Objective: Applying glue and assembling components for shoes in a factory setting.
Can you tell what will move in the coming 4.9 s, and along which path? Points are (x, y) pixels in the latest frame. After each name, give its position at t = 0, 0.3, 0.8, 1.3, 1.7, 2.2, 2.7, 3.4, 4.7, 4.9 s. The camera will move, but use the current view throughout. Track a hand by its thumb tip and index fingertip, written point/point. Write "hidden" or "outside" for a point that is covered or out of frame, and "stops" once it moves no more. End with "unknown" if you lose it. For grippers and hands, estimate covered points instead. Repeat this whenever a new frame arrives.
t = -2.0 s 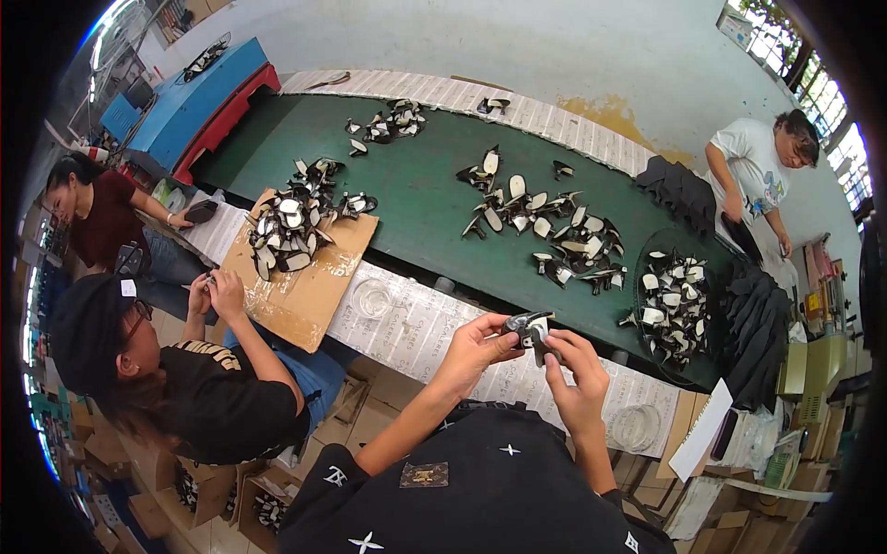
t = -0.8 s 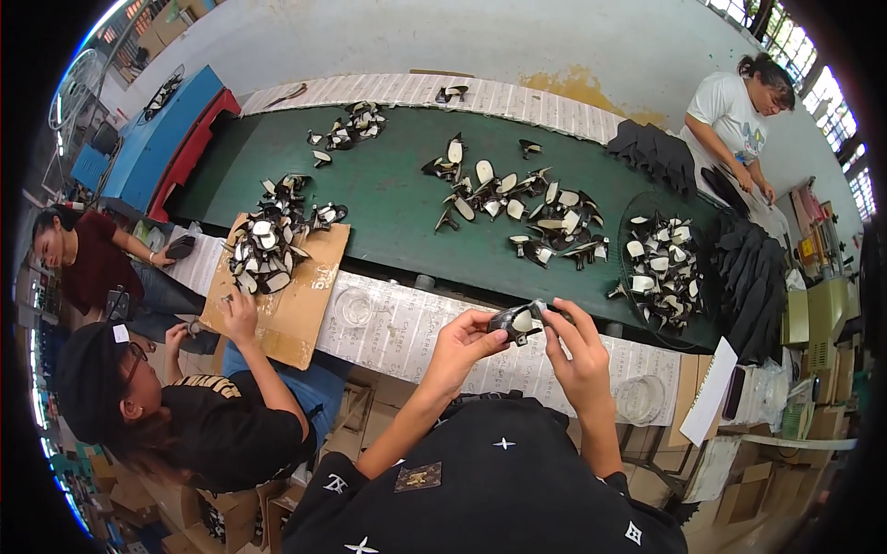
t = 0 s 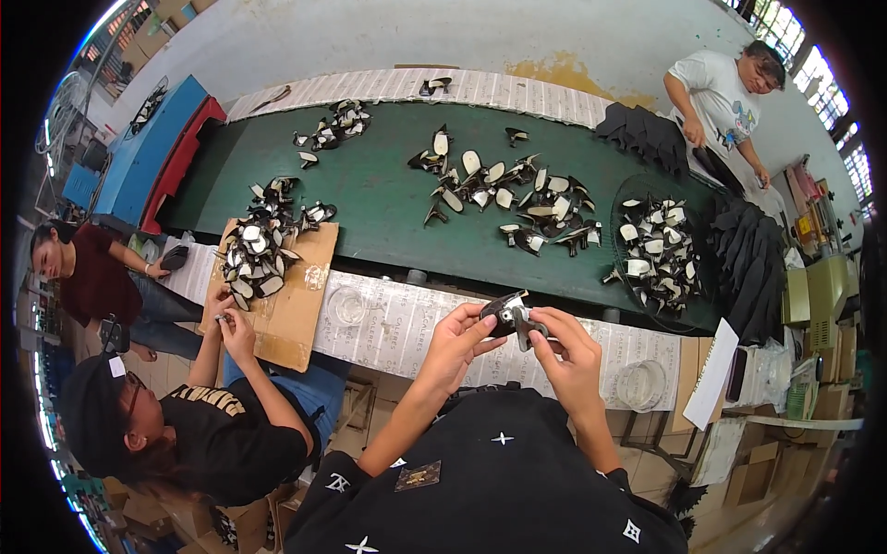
black and white shoe heel: (506, 313) (506, 312) (507, 313) (507, 312) (509, 316) (511, 320) (488, 366) (596, 235) stops
black and white shoe heel: (611, 276) (611, 276) (611, 276) (611, 276) (611, 276) (611, 276) (611, 276) (611, 276) (557, 300) (568, 295)
small gray glue applicator: (525, 325) (543, 318) (544, 316) (540, 315) (527, 323) (559, 317) (571, 337) (556, 345) (651, 365) (655, 368)
left hand: (489, 318)/(492, 312) (486, 318)/(488, 312) (487, 317)/(490, 313) (488, 317)/(490, 312) (492, 319)/(494, 314) (493, 326)/(497, 318) (499, 339)/(517, 333) (611, 258)/(608, 247) (549, 314)/(541, 303) (556, 306)/(548, 298)
right hand: (537, 335)/(537, 313) (549, 331)/(553, 312) (550, 331)/(553, 312) (548, 332)/(549, 312) (540, 330)/(539, 311) (585, 314)/(572, 299) (588, 339)/(582, 330) (570, 347)/(562, 339) (659, 373)/(661, 363) (664, 378)/(665, 368)

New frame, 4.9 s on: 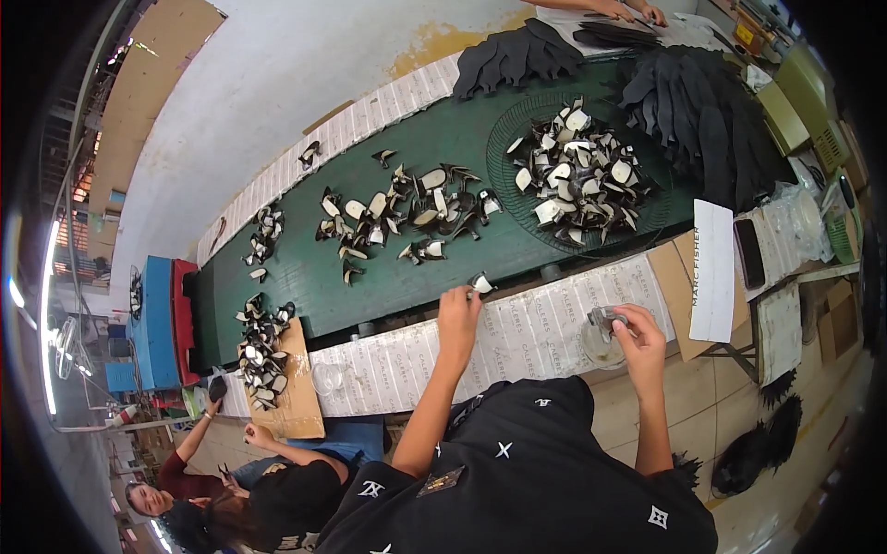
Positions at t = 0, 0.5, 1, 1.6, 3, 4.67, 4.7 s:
black and white shoe heel: (480, 285) (504, 331) (507, 326) (506, 324) stops
small gray glue applicator: (603, 320) (612, 332) (611, 332) (610, 333) (647, 349) stops
left hand: (481, 298)/(469, 294) (501, 342)/(498, 329) (503, 337)/(499, 320) (504, 335)/(497, 316) stops
right hand: (619, 326)/(617, 313) (620, 341)/(620, 328) (620, 337)/(621, 325) (615, 342)/(618, 339) (661, 348)/(662, 345) (653, 368)/(657, 364) (653, 367)/(657, 364)

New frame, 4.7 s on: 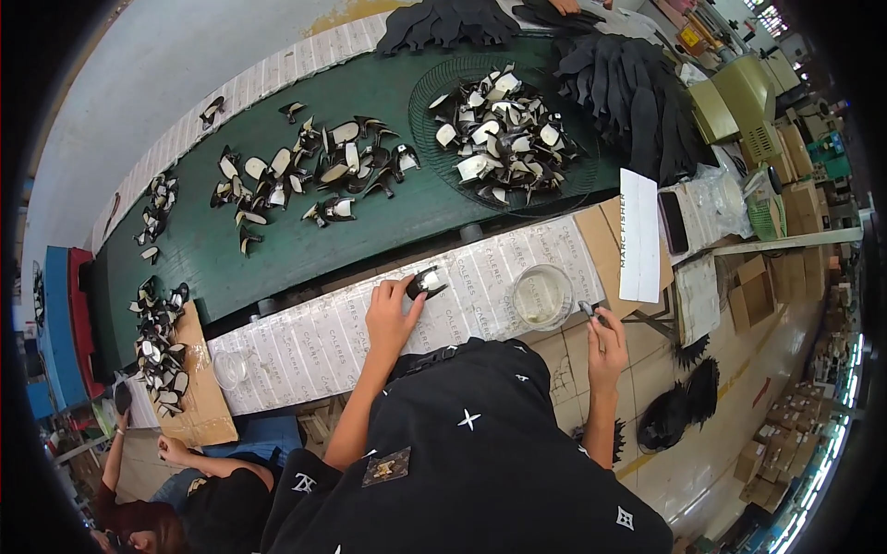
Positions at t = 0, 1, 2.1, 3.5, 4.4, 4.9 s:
black and white shoe heel: (427, 283) (426, 282) (419, 266) (424, 261) (437, 266) (432, 266)
small gray glue applicator: (589, 310) (590, 309) (559, 268) (467, 262) (468, 247) (472, 268)
left hand: (423, 297)/(410, 278) (422, 297)/(410, 279) (404, 274)/(405, 255) (410, 275)/(413, 255) (422, 280)/(425, 260) (412, 273)/(424, 263)
right hand: (590, 326)/(594, 322) (596, 321)/(600, 316) (587, 274)/(588, 264) (493, 260)/(480, 245) (481, 271)/(480, 250) (490, 271)/(488, 248)

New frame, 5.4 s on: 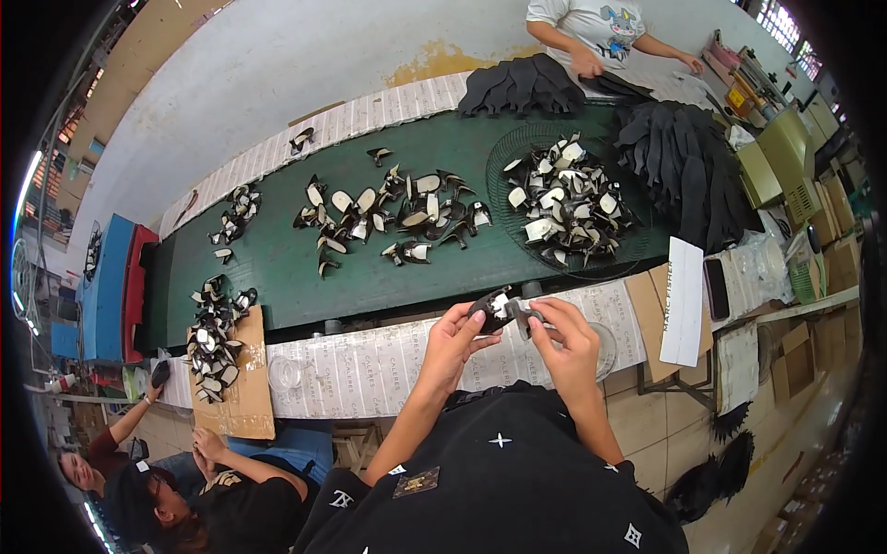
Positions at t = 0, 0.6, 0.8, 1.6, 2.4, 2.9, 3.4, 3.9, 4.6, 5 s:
black and white shoe heel: (495, 309) (499, 308) (500, 309) (492, 324) (585, 231) (587, 260) (580, 294) (596, 262) hidden hidden
small gray glue applicator: (523, 314) (539, 306) (524, 315) (654, 291) (633, 283) (602, 272) (706, 339) (700, 331) (683, 307) (642, 304)
left hand: (478, 313)/(487, 306) (479, 312)/(489, 306) (484, 313)/(492, 306) (495, 330)/(517, 300) (569, 228)/(578, 215) (572, 259)/(579, 243) (571, 288)/(581, 265) (576, 260)/(593, 247) (411, 257)/(406, 246) (419, 266)/(413, 260)
right hand: (536, 322)/(536, 304) (550, 318)/(553, 299) (538, 322)/(538, 302) (667, 296)/(657, 282) (660, 302)/(664, 284) (608, 300)/(616, 279) (721, 340)/(716, 317) (717, 333)/(713, 314) (700, 312)/(696, 293) (664, 302)/(655, 286)

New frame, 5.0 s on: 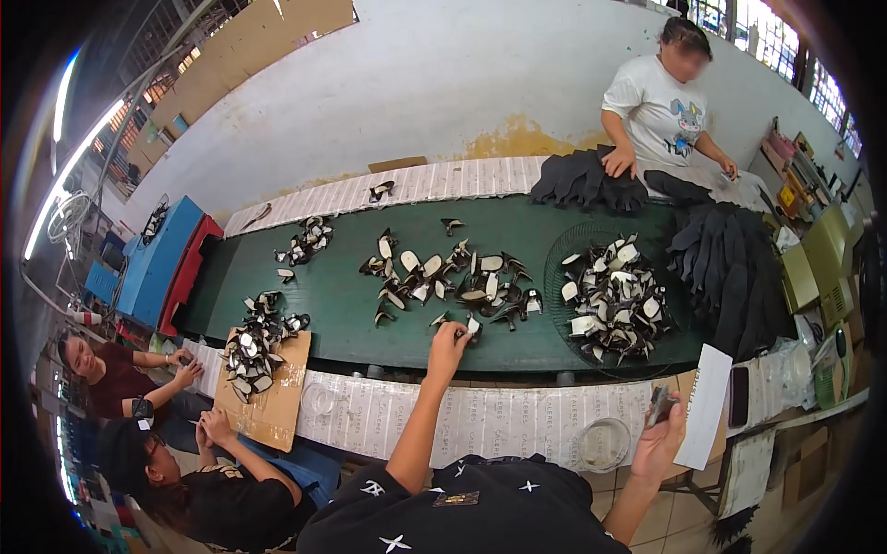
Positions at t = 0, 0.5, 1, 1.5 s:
black and white shoe heel: (468, 330) (495, 403) (480, 401) (434, 396)
small gray glue applicator: (660, 406) (600, 404) (561, 425) (481, 418)
left hand: (468, 336)/(463, 329) (495, 405)/(495, 388) (478, 405)/(472, 388) (423, 401)/(426, 396)
right hand: (680, 406)/(676, 390) (625, 400)/(618, 385) (582, 423)/(576, 414) (500, 421)/(499, 405)

